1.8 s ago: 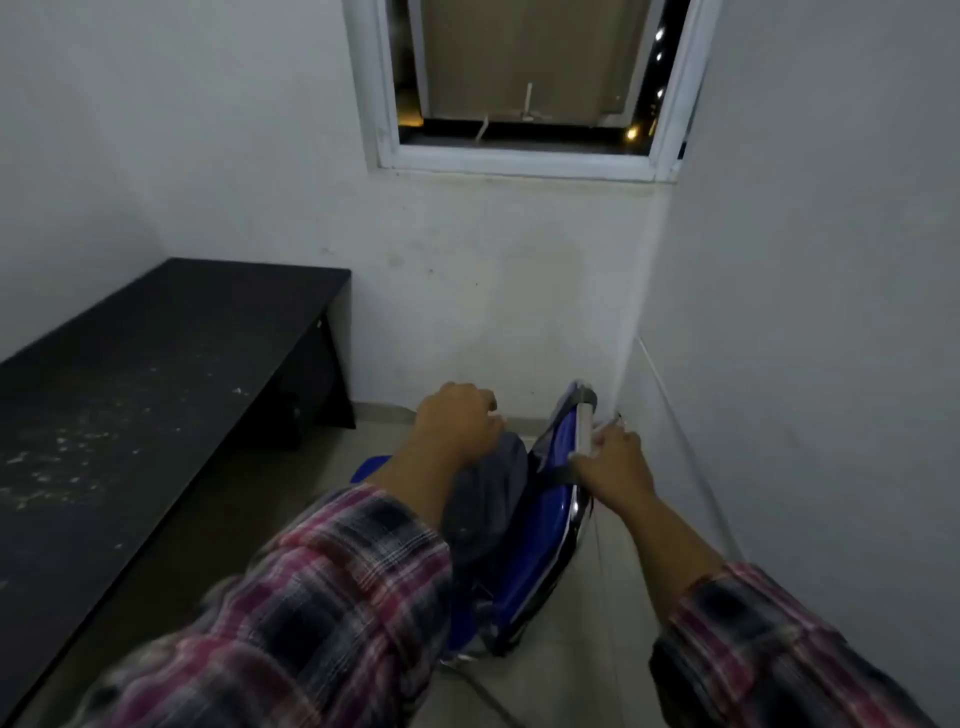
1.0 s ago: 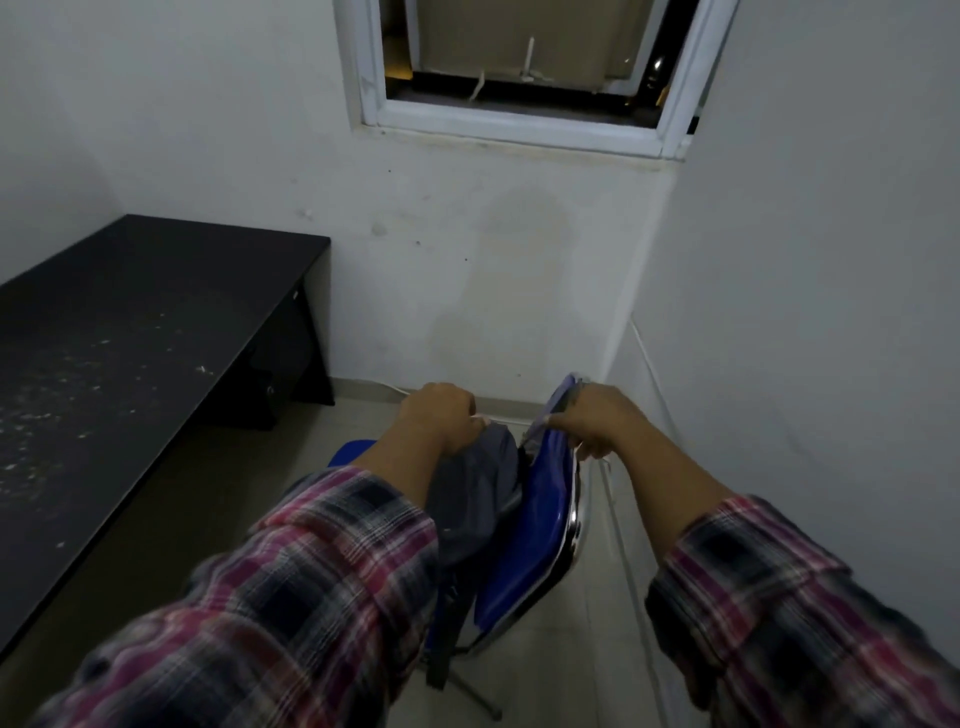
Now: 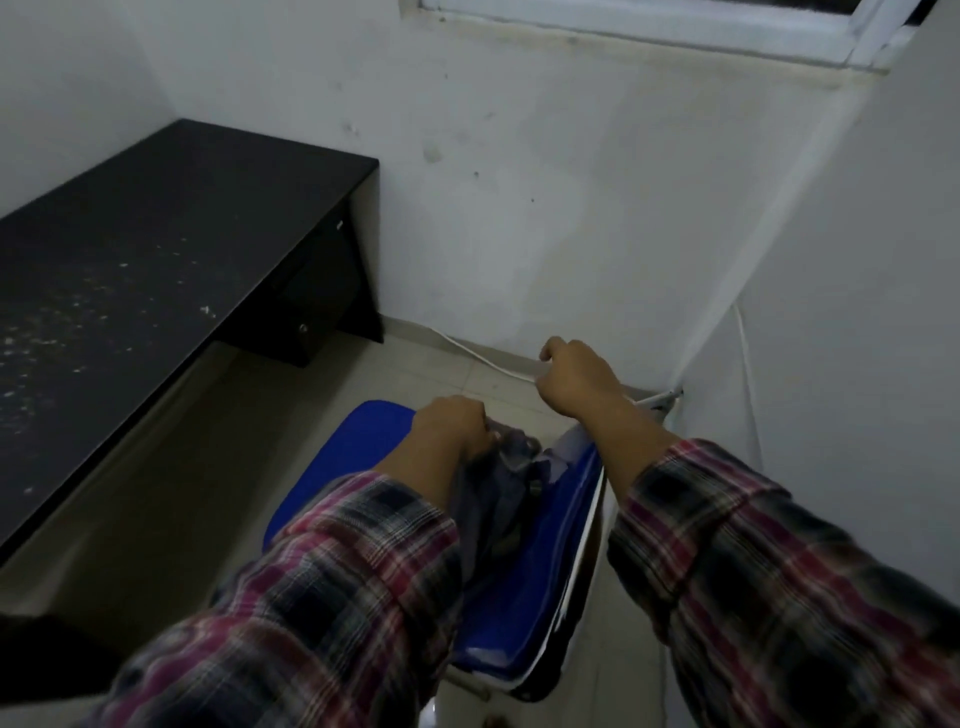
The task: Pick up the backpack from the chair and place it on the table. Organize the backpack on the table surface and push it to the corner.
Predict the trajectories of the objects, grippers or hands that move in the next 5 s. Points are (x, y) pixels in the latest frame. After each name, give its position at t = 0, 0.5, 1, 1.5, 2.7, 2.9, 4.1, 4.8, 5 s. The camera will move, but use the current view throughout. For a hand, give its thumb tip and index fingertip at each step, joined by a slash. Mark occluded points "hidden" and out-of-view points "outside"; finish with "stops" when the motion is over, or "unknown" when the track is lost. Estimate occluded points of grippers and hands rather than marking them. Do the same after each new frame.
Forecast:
gray backpack: (492, 498) (425, 499) (308, 518) (223, 488) outside outside (71, 149) (137, 117) (172, 110)
left hand: (496, 433)/(472, 422) (466, 462)/(448, 423) (382, 481)/(376, 470) (331, 445)/(318, 450) (86, 232)/(82, 235) (71, 229)/(43, 225) (103, 212)/(60, 228) (183, 200)/(137, 214) (217, 190)/(166, 200)
right hand: (544, 376)/(545, 362) (500, 490)/(525, 462) (431, 507)/(493, 479) (397, 404)/(410, 409) (56, 88)/(66, 58) (124, 133)/(148, 110) (276, 171)/(295, 179) (230, 225)/(257, 193) (256, 208)/(277, 176)

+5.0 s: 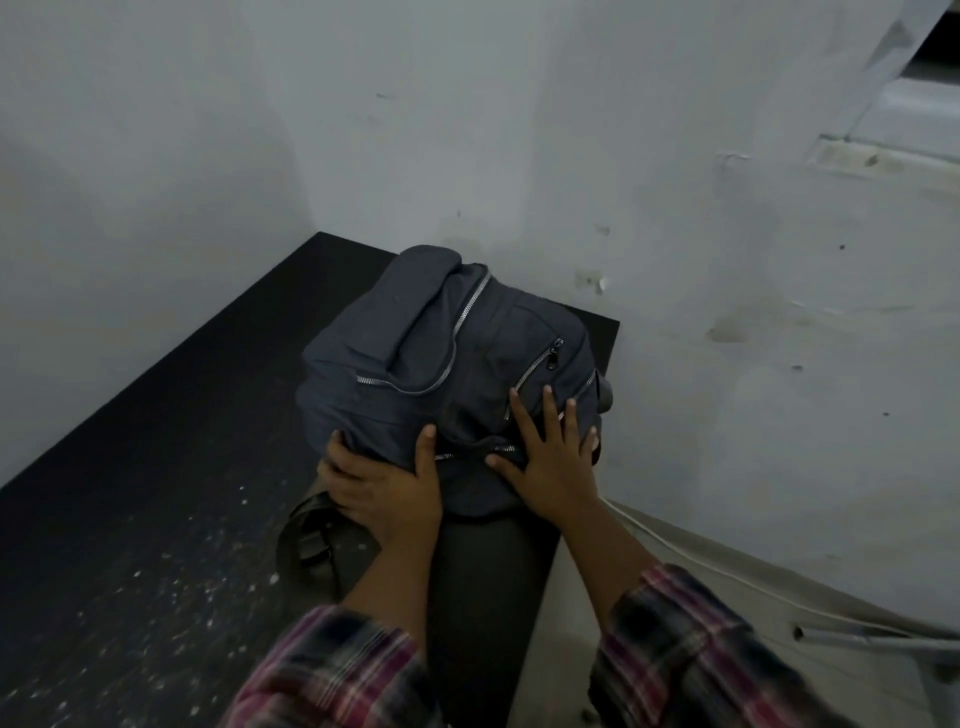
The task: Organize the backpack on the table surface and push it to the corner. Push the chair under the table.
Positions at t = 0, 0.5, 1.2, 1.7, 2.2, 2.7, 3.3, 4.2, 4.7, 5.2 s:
gray backpack: (450, 375) (470, 303) stops
left hand: (431, 429)/(340, 439) (452, 342)/(372, 348) (392, 444)/(385, 403) (357, 400)/(349, 370) (381, 455)/(357, 408) (537, 425)/(504, 339) unknown
right hand: (487, 453)/(517, 390) (499, 363)/(523, 315) (505, 369)/(527, 332) (510, 403)/(529, 370) (512, 445)/(543, 400) (604, 476)/(646, 396) unknown

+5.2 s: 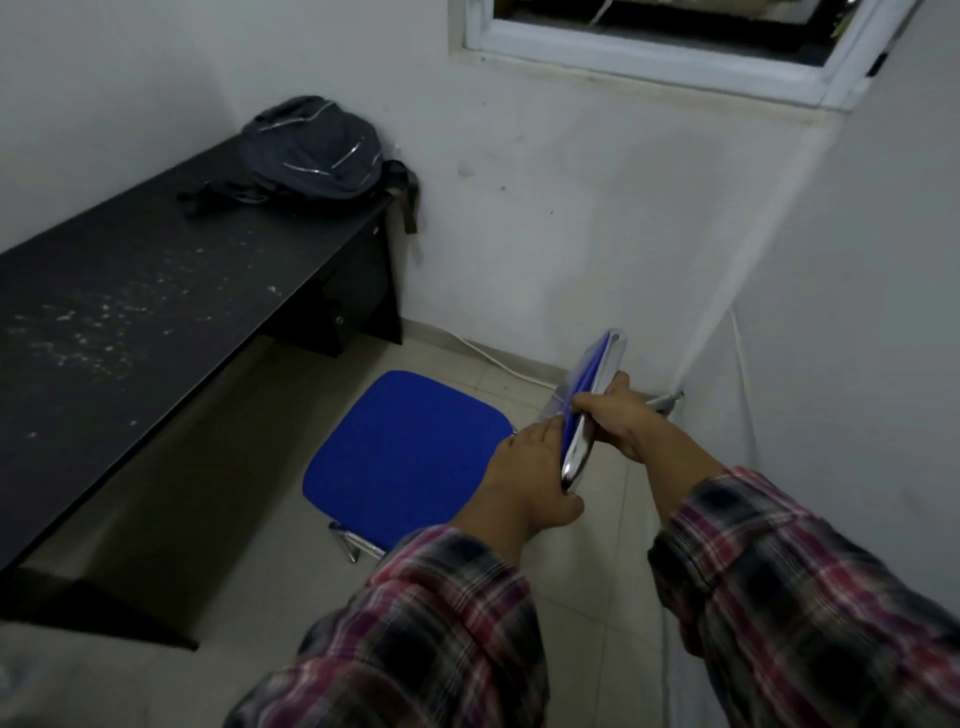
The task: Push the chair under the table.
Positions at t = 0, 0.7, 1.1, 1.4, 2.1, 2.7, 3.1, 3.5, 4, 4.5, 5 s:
blue chair with metal frame: (468, 473) (351, 436) (318, 430) (336, 419) (386, 383) (320, 357) (286, 339) (283, 320) (281, 327) (274, 330) (289, 324)
left hand: (581, 498)/(560, 410) (441, 462)/(421, 386) (409, 452)/(401, 373) (429, 390)/(419, 352) (376, 384)/(365, 376) (291, 358)/(273, 350) (247, 338)/(231, 332) (249, 312)/(234, 306) (227, 352)/(203, 326) (215, 357)/(192, 335) (252, 321)/(203, 338)
right hand: (570, 407)/(595, 381) (437, 378)/(469, 347) (402, 356)/(462, 322) (422, 342)/(423, 326) (429, 333)/(410, 321) (355, 308)/(329, 299) (311, 288)/(288, 279) (304, 268)/(285, 261) (287, 280)/(279, 257) (279, 272)/(275, 260) (278, 265)/(277, 260)

